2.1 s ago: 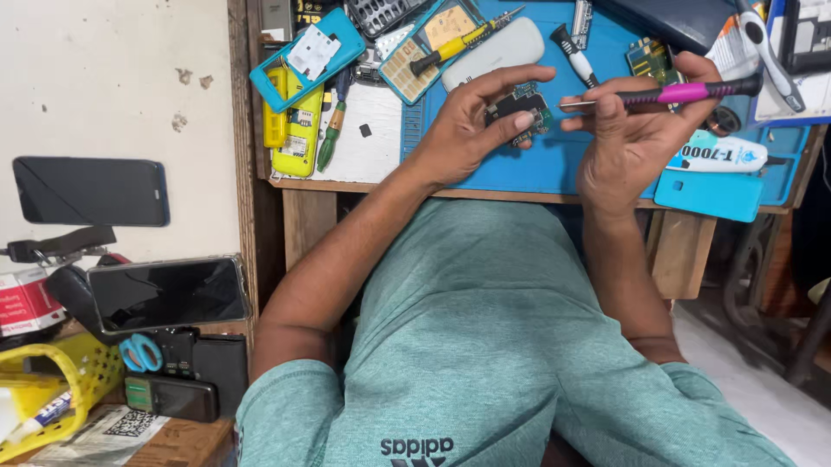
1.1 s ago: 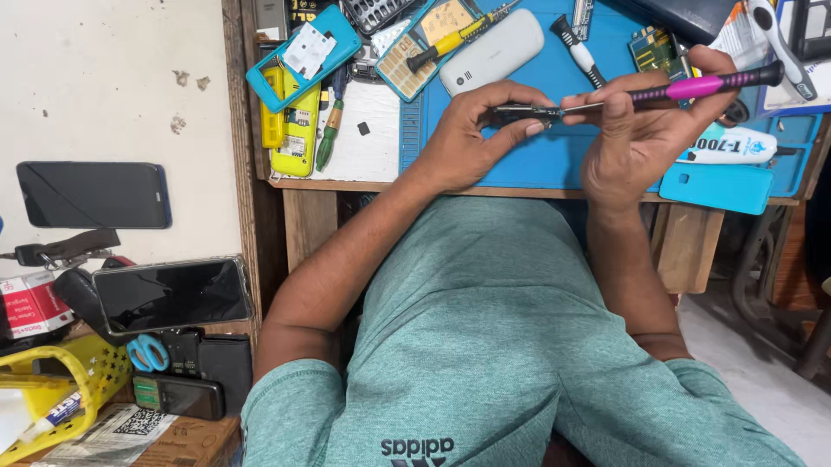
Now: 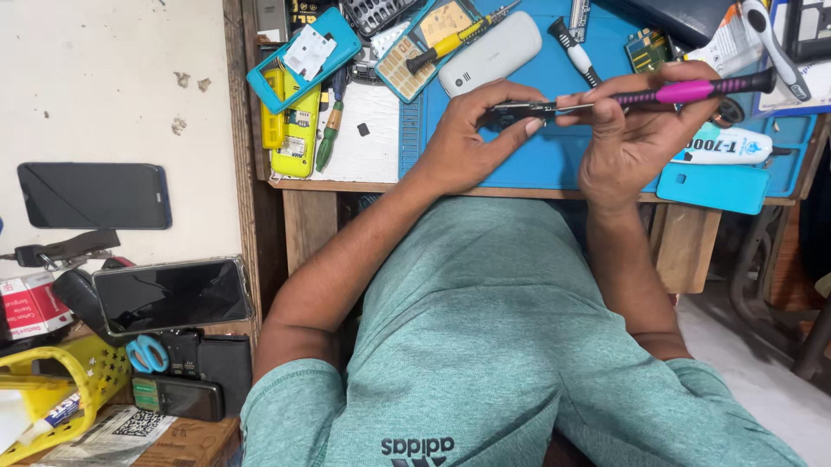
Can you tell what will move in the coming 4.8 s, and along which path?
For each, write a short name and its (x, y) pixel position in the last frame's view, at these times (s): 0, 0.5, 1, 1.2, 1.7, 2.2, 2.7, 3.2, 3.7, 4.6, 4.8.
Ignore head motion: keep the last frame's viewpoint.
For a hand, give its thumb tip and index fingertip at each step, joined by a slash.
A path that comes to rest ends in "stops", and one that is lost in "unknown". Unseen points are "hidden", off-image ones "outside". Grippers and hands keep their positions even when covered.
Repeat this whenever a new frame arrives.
pink and black screwdriver: (658, 95) (651, 86) (647, 82) (643, 82) (636, 89) (631, 87) (651, 90) (648, 100) (635, 91) stops
right hand: (608, 103)/(667, 68) (592, 90)/(639, 71) (595, 89)/(631, 74) (595, 89)/(627, 72) (596, 87)/(623, 73) (605, 84)/(622, 67) (610, 92)/(630, 81) (591, 99)/(632, 85) (593, 88)/(619, 78) (594, 86)/(617, 78) (590, 85)/(617, 71)

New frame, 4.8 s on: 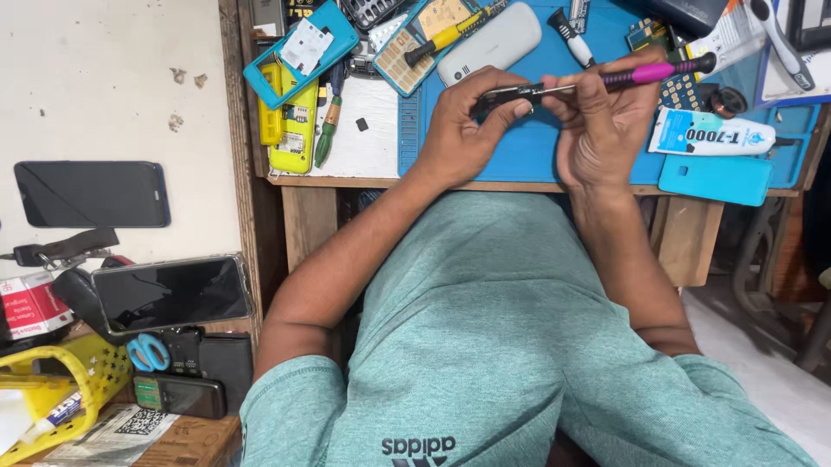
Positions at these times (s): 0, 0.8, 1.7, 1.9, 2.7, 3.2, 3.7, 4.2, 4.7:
pink and black screwdriver: (631, 77) (637, 76) (639, 87) (636, 80) (628, 70) (632, 70) (635, 82) (625, 79) (616, 68)
right hand: (588, 76)/(616, 61) (616, 75)/(620, 63) (594, 84)/(621, 71) (591, 81)/(615, 72) (591, 74)/(607, 65) (606, 76)/(611, 66) (589, 86)/(613, 74) (588, 74)/(607, 65) (588, 70)/(595, 67)

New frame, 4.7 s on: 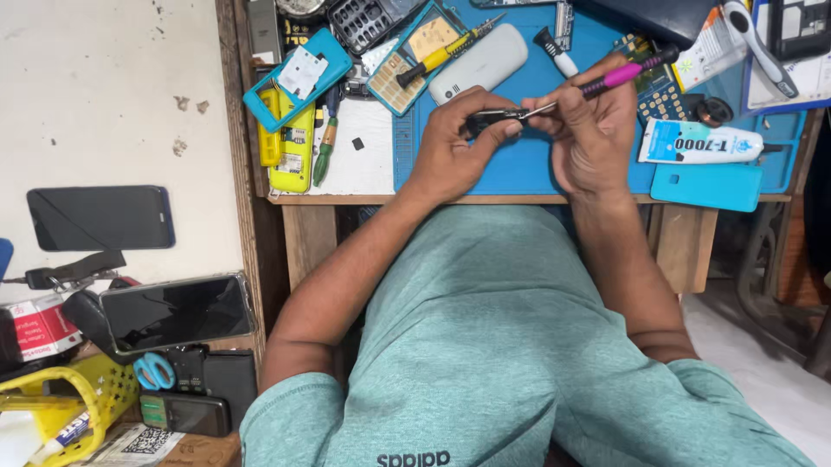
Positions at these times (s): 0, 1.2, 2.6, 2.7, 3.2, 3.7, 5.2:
pink and black screwdriver: (602, 83) (631, 110) (600, 88) (601, 97) (598, 109) (598, 109) (622, 90)
left hand: (518, 126)/(520, 111) (516, 131)/(516, 115) (500, 120)/(495, 109) (501, 114)/(495, 101) (500, 121)/(499, 112) (501, 123)/(498, 112) (509, 135)/(515, 122)
right hand: (575, 87)/(583, 82) (575, 118)/(610, 94) (552, 94)/(581, 84) (548, 97)/(580, 87) (548, 112)/(576, 94) (546, 114)/(574, 95) (604, 91)/(600, 86)

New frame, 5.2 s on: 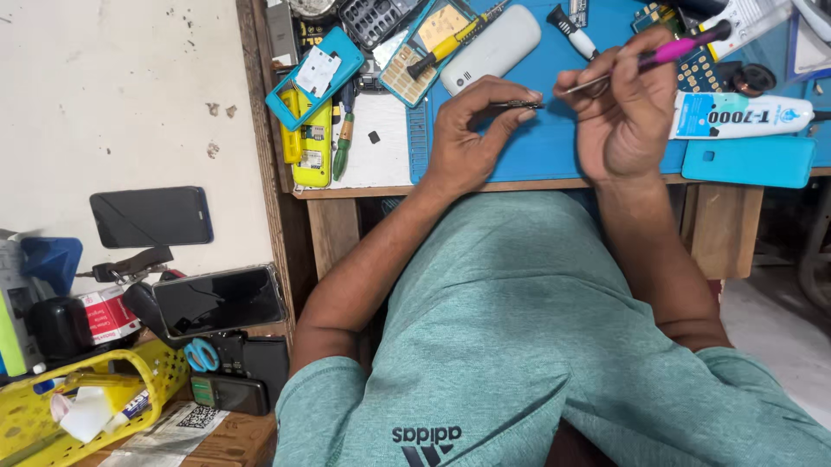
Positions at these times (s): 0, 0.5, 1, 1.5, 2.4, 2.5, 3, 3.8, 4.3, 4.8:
small phone circuit board: (514, 105) (515, 111) (514, 112) (505, 134) (496, 133) (494, 132) (484, 132) (482, 124) (467, 130) (488, 123)
pink and black screwdriver: (651, 58) (658, 80) (646, 80) (603, 73) (627, 66) (632, 61) (621, 52) (643, 47) (621, 52) (616, 68)
left hand: (528, 115)/(533, 101) (529, 121)/(532, 105) (527, 120)/(532, 108) (528, 113)/(523, 122) (511, 101)/(509, 121) (507, 99)/(509, 120) (491, 89)/(499, 110) (491, 86)/(491, 86) (470, 84)/(477, 106) (499, 100)/(498, 102)
right hand: (630, 61)/(627, 56) (611, 91)/(629, 69) (592, 98)/(616, 71) (563, 99)/(583, 84) (637, 58)/(620, 72) (634, 58)/(621, 67) (607, 68)/(599, 56) (638, 71)/(618, 50) (575, 83)/(585, 67) (572, 99)/(568, 89)

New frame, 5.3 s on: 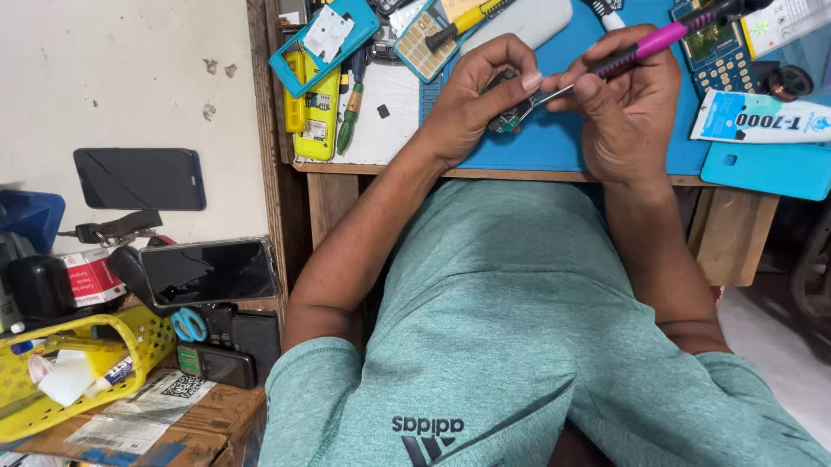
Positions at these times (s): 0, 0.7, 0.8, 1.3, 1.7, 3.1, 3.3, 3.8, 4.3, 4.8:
small phone circuit board: (514, 102) (516, 105) (517, 105) (514, 103) (519, 102) (521, 75) (523, 74) stops
pink and black screwdriver: (641, 49) (616, 48) (613, 46) (613, 50) (630, 46) (649, 60) (646, 53) (668, 73) (661, 66) (661, 62)
left hand: (534, 81)/(529, 89) (540, 73)/(543, 76) (534, 70)/(546, 71) (532, 64)/(548, 61) (534, 66)/(549, 78) (552, 102)/(534, 59) (554, 103)/(532, 60) (560, 104)/(543, 55) (555, 103)/(536, 57) (556, 97)/(540, 49)
right hand: (584, 79)/(595, 58) (570, 78)/(579, 68) (570, 78)/(579, 64) (570, 75)/(580, 57) (579, 80)/(594, 63) (590, 65)/(593, 58) (593, 62)/(593, 58) (594, 68)/(611, 66) (595, 67)/(605, 60) (597, 64)/(605, 57)

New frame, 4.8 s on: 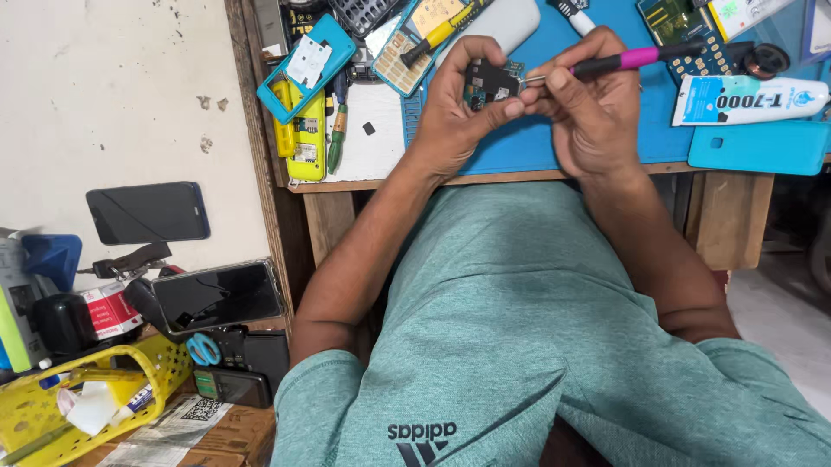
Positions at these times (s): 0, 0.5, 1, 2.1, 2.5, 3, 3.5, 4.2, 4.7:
pink and black screwdriver: (619, 61) (629, 66) (627, 71) (617, 68) (623, 86) (616, 64) (625, 77) stops
left hand: (522, 104)/(503, 61) (498, 76)/(506, 41) (505, 79)/(510, 58) (506, 82)/(507, 63) (507, 84)/(510, 60) (505, 85)/(508, 64) (500, 76)/(503, 57) (503, 81)/(506, 62) (508, 82)/(509, 63)
right hand: (559, 69)/(567, 61) (559, 71)/(574, 58) (555, 76)/(570, 70) (552, 77)/(564, 69) (551, 83)/(570, 78) (553, 80)/(564, 69) (551, 83)/(567, 74) (551, 83)/(569, 75) (549, 82)/(565, 80)

